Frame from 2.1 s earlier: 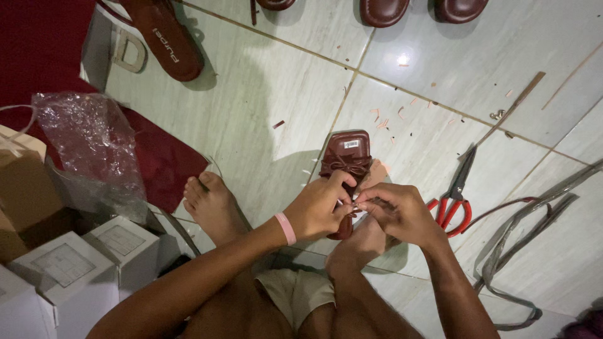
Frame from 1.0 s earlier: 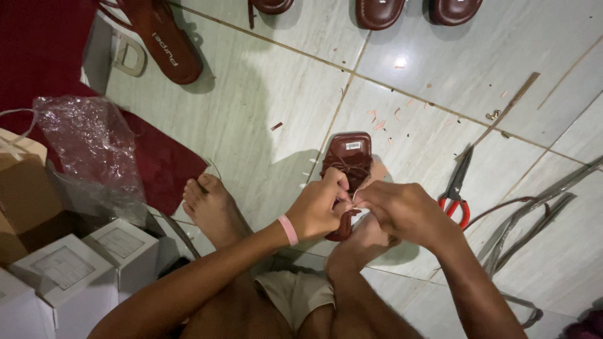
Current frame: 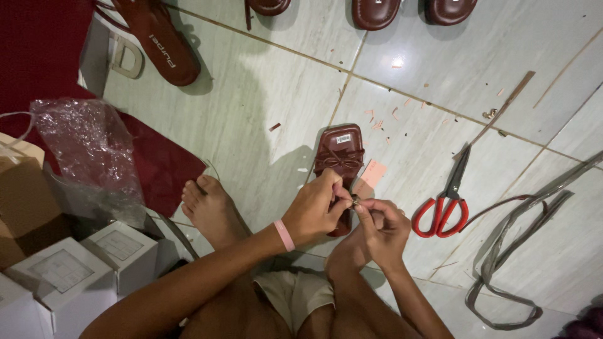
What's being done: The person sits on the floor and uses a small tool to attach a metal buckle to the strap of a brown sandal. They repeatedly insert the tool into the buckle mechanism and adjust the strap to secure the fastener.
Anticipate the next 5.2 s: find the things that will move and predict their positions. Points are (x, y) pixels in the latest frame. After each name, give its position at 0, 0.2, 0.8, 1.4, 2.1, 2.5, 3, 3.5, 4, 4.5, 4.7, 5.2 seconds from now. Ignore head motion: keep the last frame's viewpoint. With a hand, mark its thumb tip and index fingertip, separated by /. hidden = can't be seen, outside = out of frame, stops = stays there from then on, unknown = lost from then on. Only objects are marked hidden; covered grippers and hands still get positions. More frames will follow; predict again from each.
left hand: (347, 201)/(335, 191) (345, 204)/(336, 192) (338, 207)/(341, 197) (336, 207)/(341, 187) (343, 202)/(344, 188) (348, 201)/(340, 184) (344, 199)/(341, 189) (339, 196)/(342, 185) (338, 218)/(347, 184) (338, 203)/(348, 182) (343, 204)/(351, 185) (345, 201)/(345, 192)
right hand: (359, 208)/(363, 202) (358, 210)/(361, 205) (356, 214)/(356, 207) (356, 208)/(353, 199) (361, 210)/(356, 199) (360, 206)/(362, 200) (356, 207)/(358, 201) (359, 207)/(358, 200) (357, 201)/(356, 192) (358, 200)/(356, 190) (358, 201)/(356, 191) (366, 198)/(365, 191)

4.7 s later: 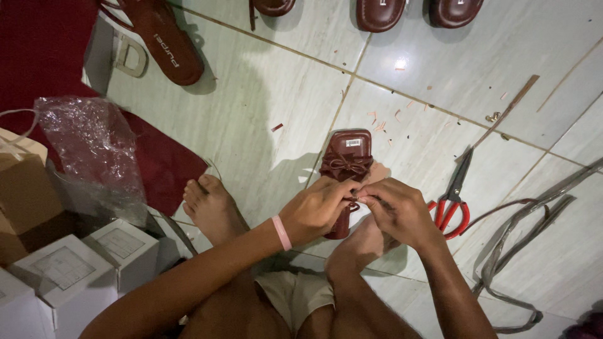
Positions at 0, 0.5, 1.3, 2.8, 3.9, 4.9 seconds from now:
small metal buckle: (355, 197) (359, 195) (359, 190) (351, 195) (350, 198) (355, 210)
left hand: (346, 203)/(355, 184) (348, 200)/(348, 191) (349, 195)/(352, 178) (341, 194)/(342, 187) (343, 196)/(349, 180) (346, 207)/(342, 193)
right hand: (361, 200)/(359, 190) (368, 197)/(368, 191) (363, 196)/(366, 190) (355, 198)/(356, 192) (355, 202)/(355, 195) (362, 212)/(363, 204)

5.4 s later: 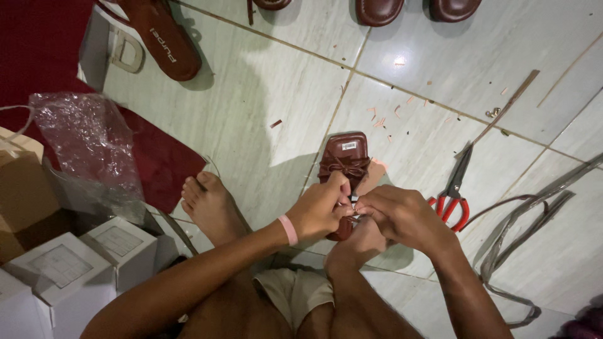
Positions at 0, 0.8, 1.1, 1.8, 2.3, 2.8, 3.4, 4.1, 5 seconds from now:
left hand: (349, 209)/(344, 192) (341, 212)/(343, 196) (345, 214)/(348, 196) (343, 207)/(345, 193) (343, 204)/(338, 193) (342, 214)/(339, 198) (336, 206)/(341, 192) (337, 208)/(341, 190) (341, 212)/(344, 193)

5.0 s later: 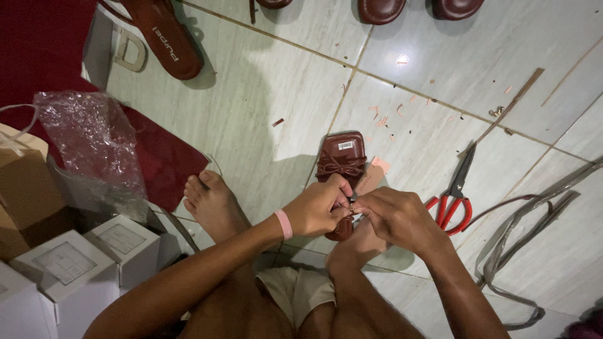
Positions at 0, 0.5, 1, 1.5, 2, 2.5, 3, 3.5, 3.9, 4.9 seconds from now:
right hand: (361, 211)/(357, 203) (361, 211)/(357, 204) (367, 214)/(354, 206) (361, 222)/(354, 216) (355, 218)/(353, 209) (354, 218)/(353, 206) (366, 215)/(354, 208) (356, 211)/(356, 204) stops

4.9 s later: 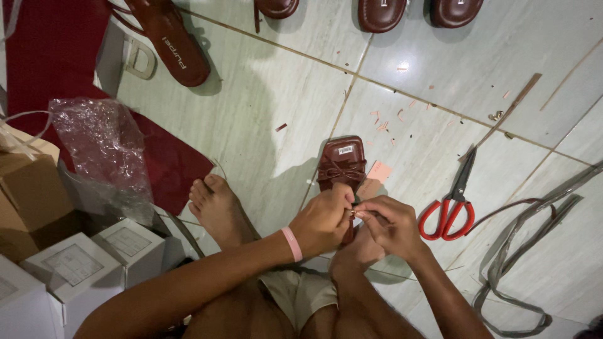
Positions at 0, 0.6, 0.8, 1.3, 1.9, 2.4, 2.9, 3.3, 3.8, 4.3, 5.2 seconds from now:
brown sandal with bow: (341, 186) (340, 187) (339, 187) (339, 186) (336, 186) (337, 187) (335, 187) (335, 187) (336, 188) (331, 189) (329, 189)
small metal buckle: (352, 213) (352, 217) (350, 218) (349, 218) (342, 220) (342, 221) stops
left hand: (346, 214)/(349, 198) (345, 218)/(339, 201) (343, 217)/(334, 197) (344, 221)/(336, 204) (336, 217)/(345, 193) (333, 218)/(342, 197) (339, 227)/(339, 199) (341, 225)/(338, 201) (340, 226)/(339, 205) (337, 225)/(342, 203) (338, 229)/(342, 209)
right hand: (361, 213)/(359, 206) (357, 219)/(359, 213) (356, 221)/(358, 215) (354, 220)/(359, 217) (348, 223)/(351, 218) (350, 221)/(349, 217) (348, 224)/(347, 218) (350, 224)/(348, 219) (351, 224)/(350, 220) (351, 225)/(347, 221) (360, 234)/(345, 222)

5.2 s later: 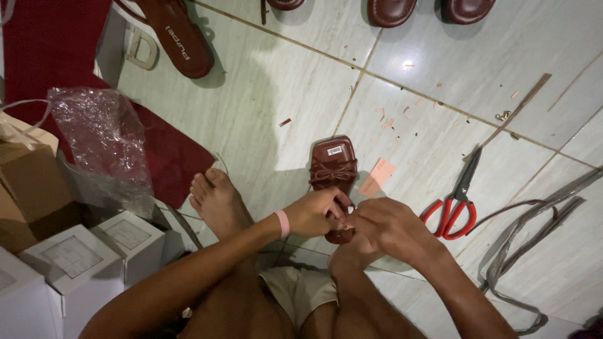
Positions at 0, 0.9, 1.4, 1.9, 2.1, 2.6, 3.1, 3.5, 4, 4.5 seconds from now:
brown sandal with bow: (334, 186) (337, 182) (370, 154) (372, 151) (371, 151) (369, 154) (367, 154) stops
small metal buckle: (346, 221) (347, 202) (380, 158) (382, 168) (385, 170) (376, 176) hidden hidden hidden (375, 170)
left hand: (342, 226)/(347, 205) (346, 208)/(354, 195) (376, 164)/(382, 154) (378, 172)/(384, 162) (378, 173)/(387, 162) (367, 173)/(377, 168) (359, 176)/(372, 174) (356, 175)/(369, 172) (371, 179)/(378, 170) (366, 169)/(373, 159)
right hand: (365, 231)/(351, 219) (359, 220)/(368, 189) (385, 203)/(398, 185) (374, 186)/(392, 165) (375, 186)/(394, 167) (375, 186)/(388, 173) (365, 184)/(374, 175) (359, 188)/(371, 176) (371, 182)/(378, 177) (370, 181)/(375, 176)

